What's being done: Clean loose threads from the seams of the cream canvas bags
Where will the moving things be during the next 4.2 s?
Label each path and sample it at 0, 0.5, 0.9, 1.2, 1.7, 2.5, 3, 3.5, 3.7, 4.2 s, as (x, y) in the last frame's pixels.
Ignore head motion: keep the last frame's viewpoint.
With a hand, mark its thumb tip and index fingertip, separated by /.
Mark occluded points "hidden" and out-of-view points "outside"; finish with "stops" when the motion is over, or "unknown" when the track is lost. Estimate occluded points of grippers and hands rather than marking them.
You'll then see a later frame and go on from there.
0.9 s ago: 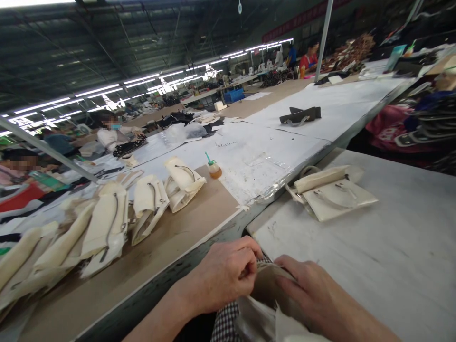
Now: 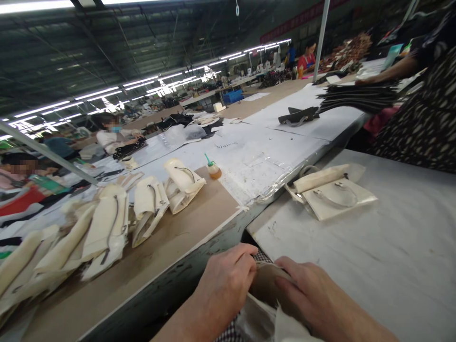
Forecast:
cream canvas handbag: (272, 312) (274, 317) (274, 322) (269, 326) (264, 327) (268, 338) (273, 340) (270, 337) (270, 334) (272, 329)
left hand: (250, 266)/(254, 275) (250, 279)/(253, 284) (254, 282)/(256, 289) (252, 282)/(253, 290) (252, 282)/(255, 287) (250, 288)/(253, 296) (257, 287)/(260, 299) (252, 285)/(257, 295) (253, 285)/(258, 296) (258, 283)/(263, 295)
right hand: (283, 279)/(276, 284) (283, 279)/(279, 288) (284, 277)/(271, 273) (278, 276)/(268, 286) (263, 269)/(268, 283) (273, 290)/(273, 306) (273, 281)/(267, 289) (271, 278)/(269, 290) (272, 278)/(266, 288) (273, 280)/(267, 291)

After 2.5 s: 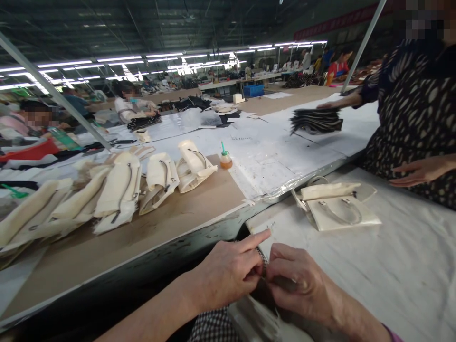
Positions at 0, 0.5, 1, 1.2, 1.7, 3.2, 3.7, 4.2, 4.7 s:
cream canvas handbag: (265, 318) (269, 321) (267, 317) (268, 315) (271, 311) (273, 324) (271, 323) (270, 317) (268, 307)
left hand: (252, 273)/(255, 280) (260, 274)/(261, 284) (255, 270)/(260, 280) (256, 271)/(260, 281) (262, 269)/(266, 281) (258, 277)/(264, 288) (255, 275)/(255, 290) (256, 269)/(257, 284) (258, 264)/(248, 261)
right hand: (274, 280)/(274, 292) (276, 272)/(268, 277) (275, 269)/(270, 279) (276, 268)/(267, 276) (276, 271)/(270, 279) (276, 280)/(270, 289) (274, 277)/(275, 286) (269, 273)/(260, 276) (265, 268)/(264, 278)

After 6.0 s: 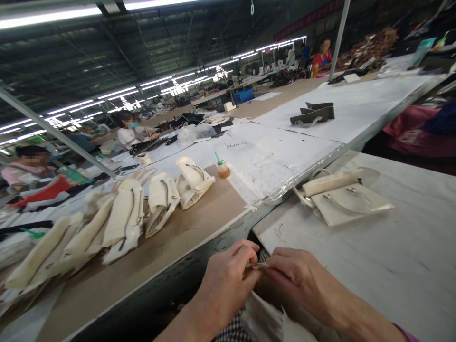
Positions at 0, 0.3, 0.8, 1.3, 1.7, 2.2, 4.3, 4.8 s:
cream canvas handbag: (274, 314) (273, 316) (277, 326) (274, 329) (273, 330) (274, 332) (311, 312) (305, 318)
left hand: (251, 271)/(254, 272) (249, 272)/(252, 278) (249, 274)/(256, 283) (252, 279)/(259, 291) (251, 282)/(260, 292) (253, 286)/(260, 292) unknown
right hand: (268, 269)/(271, 284) (268, 272)/(271, 286) (273, 277)/(270, 287) (276, 279)/(264, 276) (275, 279)/(269, 286) (275, 280)/(269, 288) (261, 284)/(266, 271) unknown

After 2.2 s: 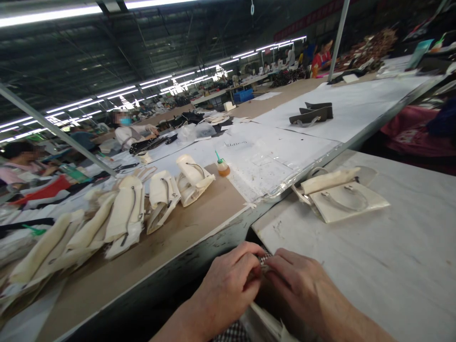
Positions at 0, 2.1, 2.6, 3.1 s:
cream canvas handbag: (271, 318) (306, 300) (301, 306) (295, 312)
right hand: (272, 271)/(267, 279) (259, 275)/(264, 263) unknown

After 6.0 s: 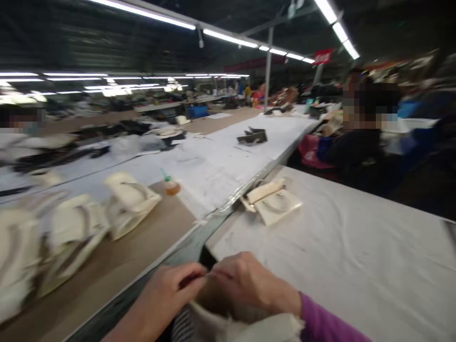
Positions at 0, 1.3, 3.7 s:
cream canvas handbag: (232, 320) (233, 315) (225, 334)
right hand: (214, 283)/(221, 296) (217, 274)/(228, 290) (231, 303)/(235, 320)

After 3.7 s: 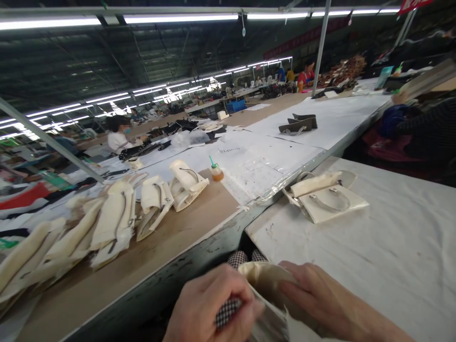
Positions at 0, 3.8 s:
cream canvas handbag: (278, 309) (275, 293)
left hand: (248, 293)/(245, 303) (251, 259)/(248, 274)
right hand: (283, 282)/(288, 300) (272, 262)/(268, 277)

